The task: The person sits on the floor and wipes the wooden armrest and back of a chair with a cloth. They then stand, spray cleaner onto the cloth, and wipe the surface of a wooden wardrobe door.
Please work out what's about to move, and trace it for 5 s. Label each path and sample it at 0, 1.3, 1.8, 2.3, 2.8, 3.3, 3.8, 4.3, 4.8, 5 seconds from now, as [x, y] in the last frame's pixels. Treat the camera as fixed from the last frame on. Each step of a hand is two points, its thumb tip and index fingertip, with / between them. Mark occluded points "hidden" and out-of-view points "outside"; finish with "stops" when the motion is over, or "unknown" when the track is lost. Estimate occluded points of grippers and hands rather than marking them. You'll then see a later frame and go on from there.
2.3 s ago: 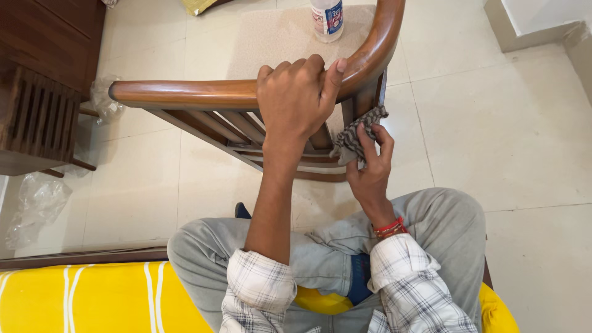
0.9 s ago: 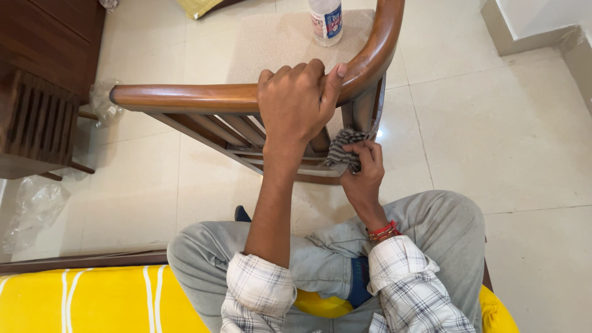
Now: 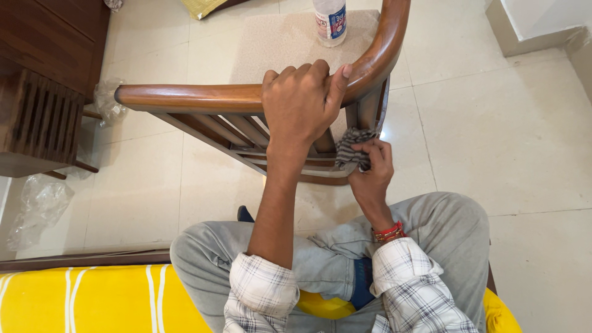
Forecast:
grey striped cloth: [352, 148] [365, 139] [360, 139] [359, 143] [358, 143] [355, 141] [356, 140] [375, 124] [379, 124] [355, 153]
wooden armchair with beige seat: [281, 96] [285, 95] [285, 95] [285, 96] [283, 96] [285, 95] [285, 98] [285, 100] [287, 99] [290, 106]
left hand: [347, 65]/[323, 89] [347, 64]/[322, 83] [347, 63]/[322, 84] [346, 64]/[323, 86] [347, 65]/[322, 85] [358, 93]/[326, 83] [367, 87]/[331, 79] [377, 80]/[340, 77] [379, 83]/[360, 37] [319, 111]/[307, 80]
right hand: [353, 161]/[356, 147] [370, 157]/[375, 123] [360, 158]/[368, 126] [359, 159]/[370, 127] [358, 161]/[372, 127] [348, 160]/[368, 129] [349, 158]/[374, 126] [364, 149]/[382, 115] [376, 142]/[392, 105] [359, 166]/[376, 135]

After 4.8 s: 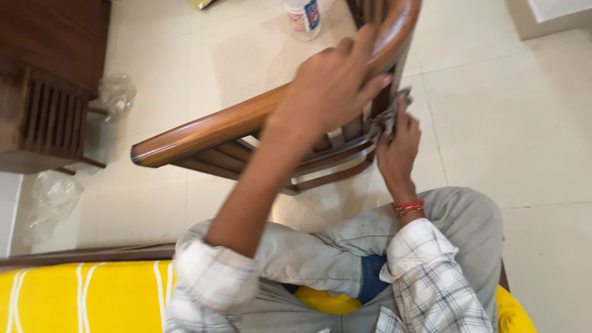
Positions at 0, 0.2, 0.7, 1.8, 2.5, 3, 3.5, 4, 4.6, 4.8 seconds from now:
grey striped cloth: [388, 118] [364, 149] [347, 157] [346, 133] [348, 119] [346, 121] [345, 123] [348, 128] [351, 118] [354, 132]
left hand: [390, 77]/[369, 27] [325, 108]/[312, 75] [318, 106]/[288, 85] [319, 104]/[285, 88] stops
right hand: [386, 137]/[403, 99] [368, 162]/[385, 129] [348, 161]/[361, 132] [342, 151]/[341, 126] [352, 141]/[350, 115] [350, 142]/[353, 119] [353, 145]/[350, 125] [352, 147]/[351, 125] [351, 145]/[357, 115] [355, 153]/[356, 124]

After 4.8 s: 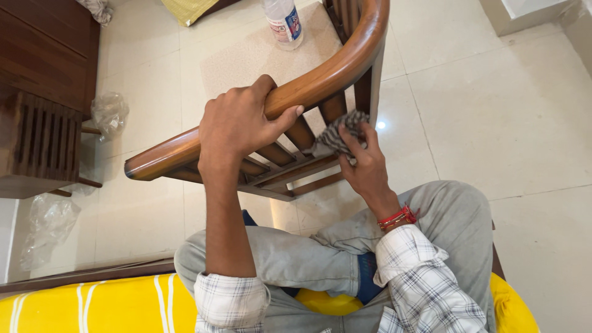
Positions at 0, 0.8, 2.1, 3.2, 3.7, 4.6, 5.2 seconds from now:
grey striped cloth: [339, 133] [339, 135] [352, 146] [363, 141] [364, 141] [330, 163] [362, 134]
right hand: [342, 153]/[340, 125] [332, 157]/[343, 124] [343, 162]/[359, 136] [360, 153]/[370, 137] [357, 155]/[362, 131] [329, 175]/[336, 153] [347, 147]/[366, 123]

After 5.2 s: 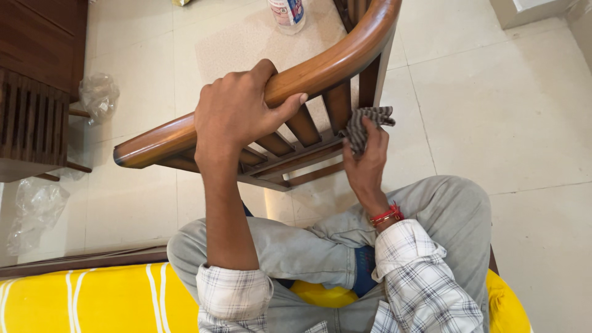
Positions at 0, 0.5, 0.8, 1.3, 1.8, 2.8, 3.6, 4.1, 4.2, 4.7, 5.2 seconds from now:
grey striped cloth: [364, 125] [365, 118] [362, 94] [346, 98] [341, 114] [354, 112] [353, 127] [352, 103] [352, 121] [349, 126] [348, 111]
right hand: [348, 138]/[369, 114] [355, 135]/[361, 111] [344, 127]/[351, 101] [339, 125]/[336, 106] [337, 135]/[330, 118] [349, 133]/[342, 121] [350, 142]/[344, 128] [346, 125]/[342, 112] [347, 137]/[341, 123] [345, 140]/[340, 126] [340, 132]/[336, 119]

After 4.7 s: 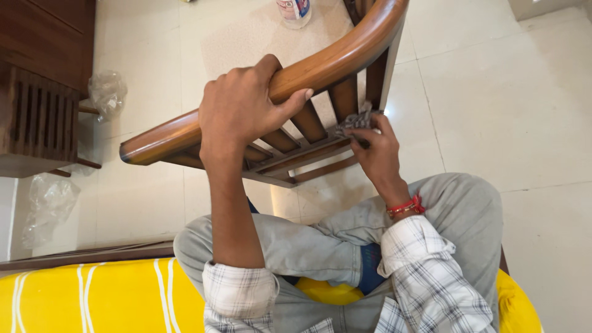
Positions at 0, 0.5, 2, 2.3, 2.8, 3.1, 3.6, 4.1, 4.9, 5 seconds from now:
grey striped cloth: [355, 123] [355, 108] [356, 139] [368, 134] [376, 124] [378, 119] [395, 93] [300, 164] [336, 132] [350, 118]
wooden armchair with beige seat: [283, 91] [284, 90] [282, 90] [281, 91] [285, 90] [289, 87] [300, 82] [290, 86] [300, 82] [301, 83]
left hand: [307, 91]/[270, 78] [308, 92]/[270, 80] [308, 93]/[270, 80] [308, 92]/[270, 82] [311, 89]/[271, 80] [314, 86]/[276, 74] [344, 50]/[304, 35] [345, 48]/[302, 37] [329, 71]/[306, 32] [321, 76]/[308, 25]
right hand: [351, 137]/[346, 123] [346, 129]/[342, 115] [350, 139]/[364, 126] [358, 138]/[373, 126] [367, 128]/[380, 119] [370, 120]/[382, 110] [387, 97]/[397, 85] [297, 175]/[299, 156] [329, 138]/[337, 120] [343, 126]/[353, 107]

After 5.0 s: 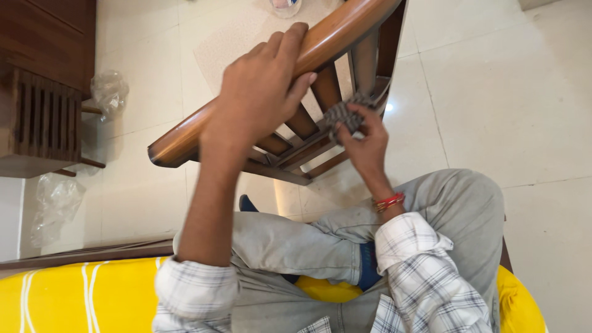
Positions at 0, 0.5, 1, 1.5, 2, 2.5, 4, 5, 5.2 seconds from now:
grey striped cloth: [347, 116] [326, 108] [329, 104] [332, 112] [337, 119] [334, 120] [322, 132] [330, 139] [322, 145]
right hand: [340, 123]/[350, 104] [324, 128]/[323, 100] [327, 125]/[327, 92] [329, 132]/[331, 97] [334, 142]/[334, 103] [329, 142]/[330, 106] [320, 154]/[329, 117] [331, 153]/[330, 129] [319, 163]/[321, 133]

